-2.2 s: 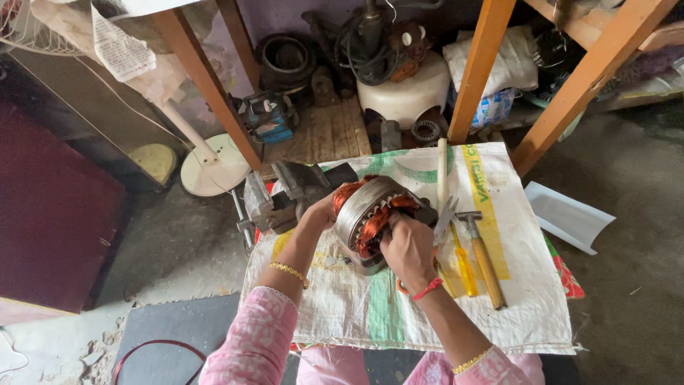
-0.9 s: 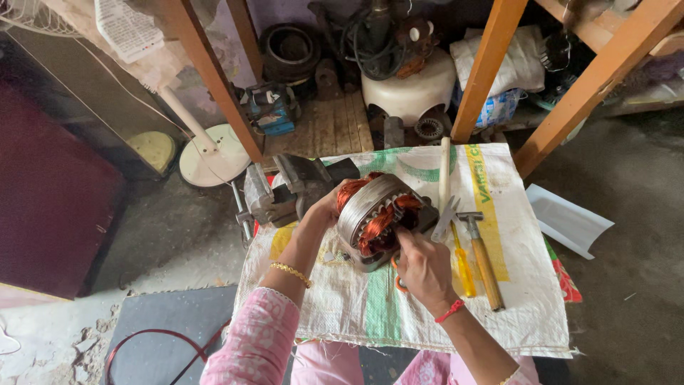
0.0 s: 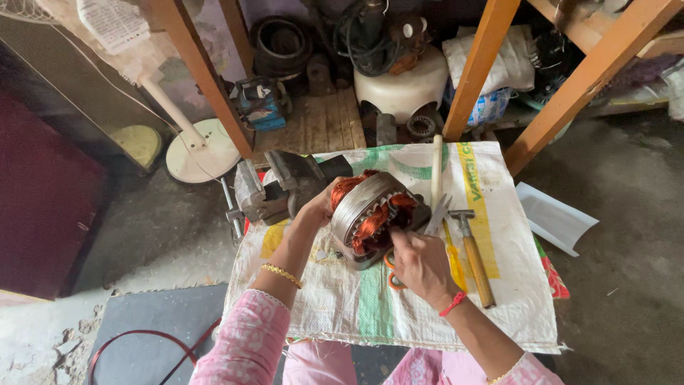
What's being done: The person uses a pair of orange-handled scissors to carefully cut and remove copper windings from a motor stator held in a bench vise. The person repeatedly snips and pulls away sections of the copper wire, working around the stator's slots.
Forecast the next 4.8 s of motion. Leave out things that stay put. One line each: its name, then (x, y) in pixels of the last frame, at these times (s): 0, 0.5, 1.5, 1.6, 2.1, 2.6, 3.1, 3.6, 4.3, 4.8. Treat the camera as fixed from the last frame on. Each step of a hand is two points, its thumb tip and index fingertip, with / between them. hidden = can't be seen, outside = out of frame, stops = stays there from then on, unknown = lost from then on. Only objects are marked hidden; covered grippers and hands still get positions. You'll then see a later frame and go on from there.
thin wooden stick: (397, 228) (398, 226) hidden hidden (422, 231) (407, 238) hidden hidden hidden hidden
right hand: (400, 246)/(394, 234) (403, 231)/(399, 228) (392, 249)/(389, 236) (393, 252)/(389, 235) (425, 237)/(424, 236) (403, 247)/(410, 234) (384, 245)/(394, 226) (394, 247)/(391, 231) (381, 252)/(384, 237) (383, 253)/(390, 246)

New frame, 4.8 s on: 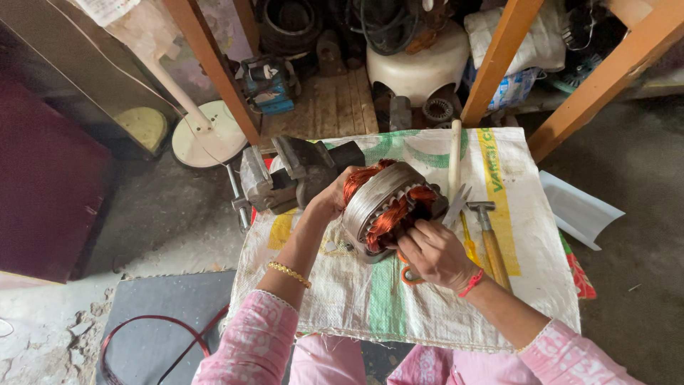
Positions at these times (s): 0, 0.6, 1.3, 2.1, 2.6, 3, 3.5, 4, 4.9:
right hand: (393, 246)/(401, 238) (416, 245)/(421, 225) (404, 237)/(408, 228) (385, 244)/(380, 239) (390, 252)/(382, 239) (383, 250)/(380, 239) (392, 250)/(391, 237) (408, 250)/(394, 238) (406, 238)/(409, 224)

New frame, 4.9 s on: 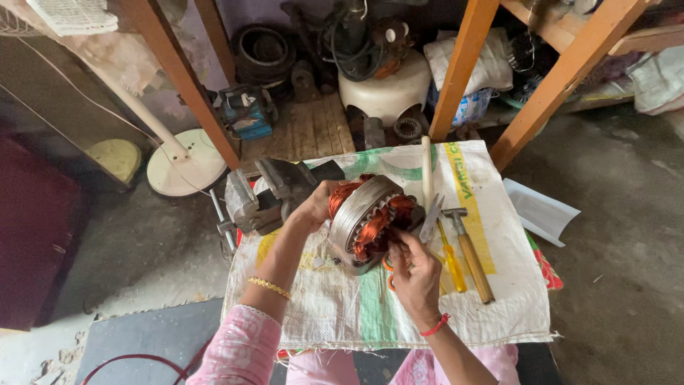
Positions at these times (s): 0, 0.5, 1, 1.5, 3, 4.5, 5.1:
left hand: (361, 202)/(364, 189) (353, 205)/(348, 196) (341, 198)/(335, 192) (355, 214)/(353, 201) (354, 210)/(344, 188) (352, 213)/(344, 185) (360, 213)/(363, 190)
right hand: (392, 244)/(393, 231) (396, 245)/(397, 243) (394, 238)/(396, 239) (393, 239)/(395, 231) (408, 190)/(398, 168) (439, 260)/(443, 255) (391, 233)/(393, 230)

